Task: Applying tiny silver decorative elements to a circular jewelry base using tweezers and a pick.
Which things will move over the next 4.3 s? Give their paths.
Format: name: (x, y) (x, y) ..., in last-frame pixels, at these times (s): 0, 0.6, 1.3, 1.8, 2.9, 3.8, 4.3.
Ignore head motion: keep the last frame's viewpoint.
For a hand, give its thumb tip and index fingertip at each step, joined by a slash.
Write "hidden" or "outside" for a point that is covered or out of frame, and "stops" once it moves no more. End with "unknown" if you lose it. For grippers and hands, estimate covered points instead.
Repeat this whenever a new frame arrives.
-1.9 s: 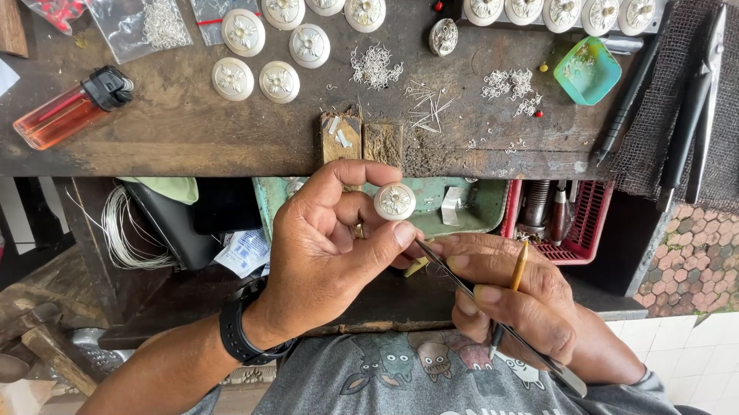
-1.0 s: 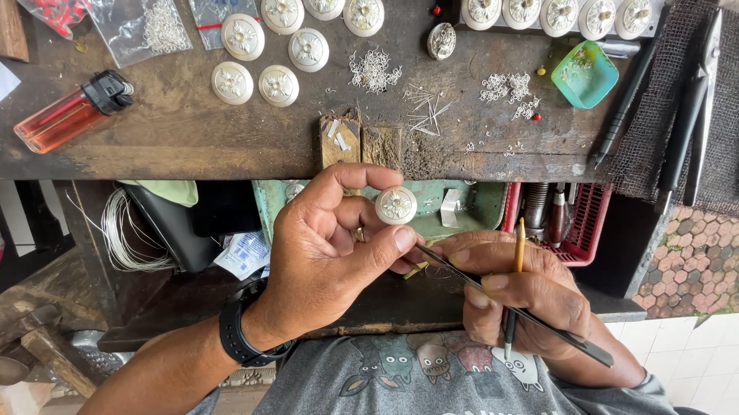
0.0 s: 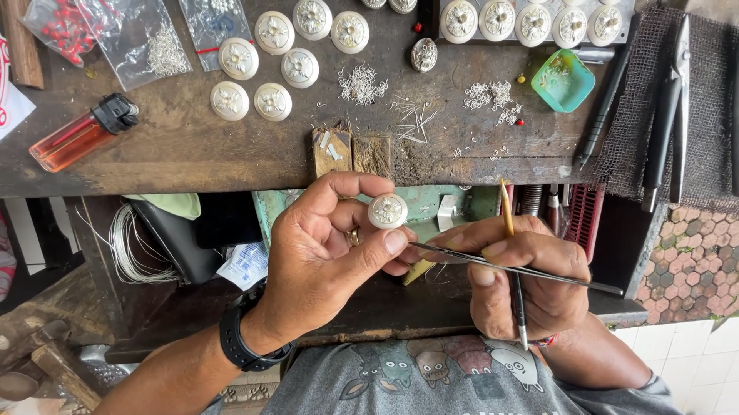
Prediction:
round silver jewelry base: (388, 211) (391, 211) (392, 212) (399, 212) (410, 216) stops
black metal tweezers: (516, 270) (521, 240) (513, 226) (513, 205) (509, 202) (518, 267) (515, 266)
thin yellow and black pick: (514, 265) (522, 249) (517, 241) (528, 225) (522, 221) (519, 262) (513, 261)
left hand: (402, 236)/(391, 192) (407, 236)/(390, 190) (409, 238)/(387, 192) (412, 238)/(400, 192) (416, 243)/(416, 192) stops
right hand: (481, 267)/(485, 273) (497, 246)/(518, 226) (493, 236)/(507, 218) (503, 216)/(501, 201) (492, 215)/(494, 204) (485, 259)/(494, 262) (482, 258)/(484, 264)

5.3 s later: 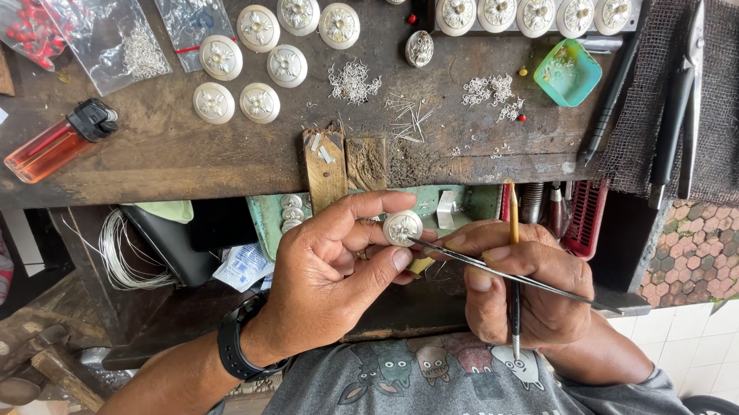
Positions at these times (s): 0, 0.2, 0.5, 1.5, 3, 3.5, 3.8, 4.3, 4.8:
round silver jewelry base: (402, 227) (402, 228) (402, 227) (403, 226) (403, 230) (400, 246) (403, 261) (403, 241) (399, 208)
black metal tweezers: (515, 277) (515, 277) (516, 278) (518, 279) (532, 284) (614, 274) (642, 306) (554, 294) (515, 283)
thin yellow and black pick: (515, 271) (514, 270) (515, 271) (517, 273) (534, 279) (607, 282) (641, 317) (553, 290) (513, 259)
left hand: (409, 256)/(411, 201) (409, 256)/(411, 201) (408, 257)/(412, 201) (408, 255)/(413, 199) (408, 259)/(412, 200) (403, 275)/(411, 214) (406, 289)/(414, 232) (422, 268)/(404, 223) (417, 230)/(395, 195)
right hand: (481, 269)/(481, 275) (480, 270)/(488, 271) (481, 269)/(486, 274) (482, 270)/(488, 276) (499, 277)/(504, 284) (583, 267)/(613, 259) (607, 298)/(638, 292) (503, 282)/(510, 281) (471, 269)/(482, 251)

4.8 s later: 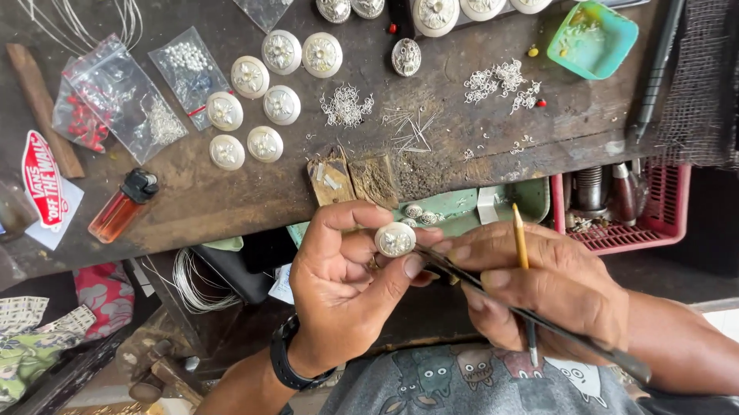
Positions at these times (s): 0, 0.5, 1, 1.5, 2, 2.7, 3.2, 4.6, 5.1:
black metal tweezers: (529, 314) (514, 312) (514, 314) (515, 311) (515, 311) (515, 310) (520, 309) (503, 314) (511, 310)
thin yellow and black pick: (525, 286) (513, 279) (510, 280) (510, 277) (510, 277) (511, 277) (520, 290) (502, 293) (511, 290)
left hand: (417, 260)/(388, 227) (414, 255)/(386, 224) (414, 256)/(386, 224) (416, 254)/(388, 223) (416, 254)/(388, 222) (416, 254)/(388, 222) (400, 260)/(396, 204) stops
right hand: (479, 298)/(487, 279) (467, 309)/(483, 282) (469, 310)/(481, 284) (467, 307)/(479, 281) (466, 305)/(478, 283) (464, 305)/(483, 286) (477, 298)/(489, 285) (463, 298)/(475, 289) (471, 295)/(484, 293)

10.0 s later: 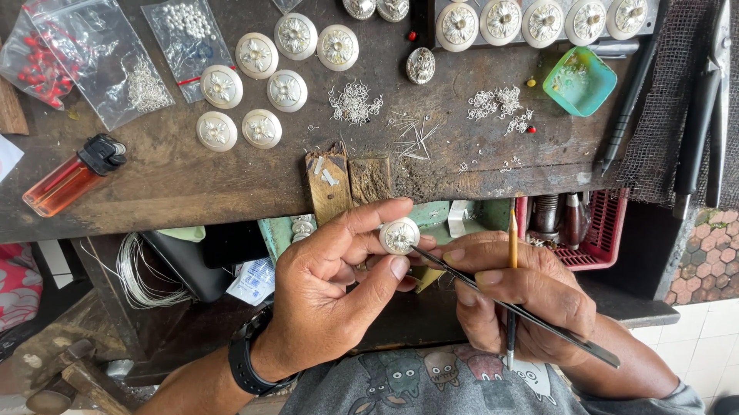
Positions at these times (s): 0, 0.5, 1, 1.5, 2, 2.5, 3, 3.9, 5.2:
round silver jewelry base: (400, 235) (400, 236) (400, 236) (399, 237) (400, 255) (397, 246) stops
black metal tweezers: (514, 307) (510, 309) (507, 308) (529, 308) (532, 283) (510, 280) (507, 278) (524, 281) (512, 277)
thin yellow and black pick: (512, 286) (510, 290) (506, 290) (530, 290) (539, 291) (519, 279) (515, 277) (532, 279) (520, 277)
left hand: (403, 262)/(404, 206) (406, 263)/(407, 205) (405, 263)/(407, 205) (404, 263)/(408, 207) (409, 287)/(411, 220) (408, 277)/(408, 219) (410, 272)/(407, 215) stops
right hand: (469, 293)/(484, 291) (471, 290)/(488, 293) (467, 295)/(481, 290) (484, 297)/(505, 295) (494, 291)/(504, 276) (470, 283)/(477, 261) (472, 282)/(478, 263) (492, 284)/(506, 258) (476, 283)/(492, 257)

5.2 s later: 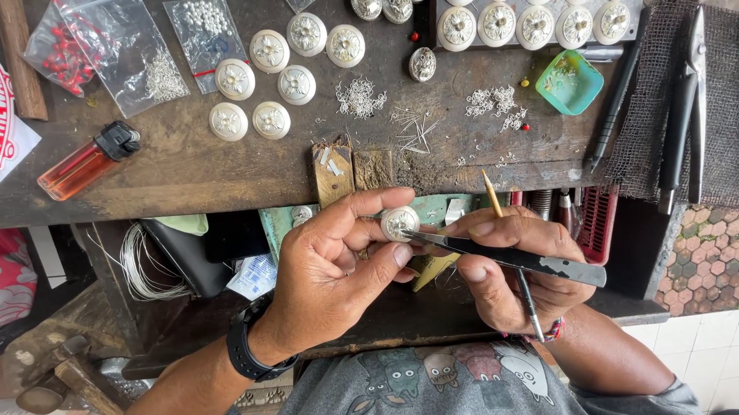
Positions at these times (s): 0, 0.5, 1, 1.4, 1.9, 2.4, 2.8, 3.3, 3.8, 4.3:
round silver jewelry base: (400, 222) (399, 222) (400, 223) (399, 222) (400, 222) (398, 224) (399, 235) (398, 244) (399, 244) (419, 234)
black metal tweezers: (506, 255) (514, 254) (509, 257) (508, 256) (509, 256) (530, 259) (548, 261) (550, 282) (614, 283) outside
thin yellow and black pick: (513, 255) (524, 252) (517, 256) (515, 255) (516, 255) (536, 256) (553, 264) (556, 286) (617, 292) outside
left hand: (408, 252)/(409, 194) (409, 249)/(408, 193) (408, 253)/(411, 193) (409, 252)/(409, 193) (407, 250)/(411, 191) (406, 251)/(410, 195) (413, 263)/(412, 206) (408, 270)/(400, 224) (402, 272)/(410, 216) (433, 263)/(422, 203)
right hand: (472, 261)/(487, 238) (479, 259)/(484, 241) (478, 261)/(494, 239) (476, 259)/(494, 238) (475, 260)/(490, 236) (495, 258)/(504, 245) (509, 260)/(530, 237) (512, 285)/(525, 256) (574, 286)/(622, 260) outside

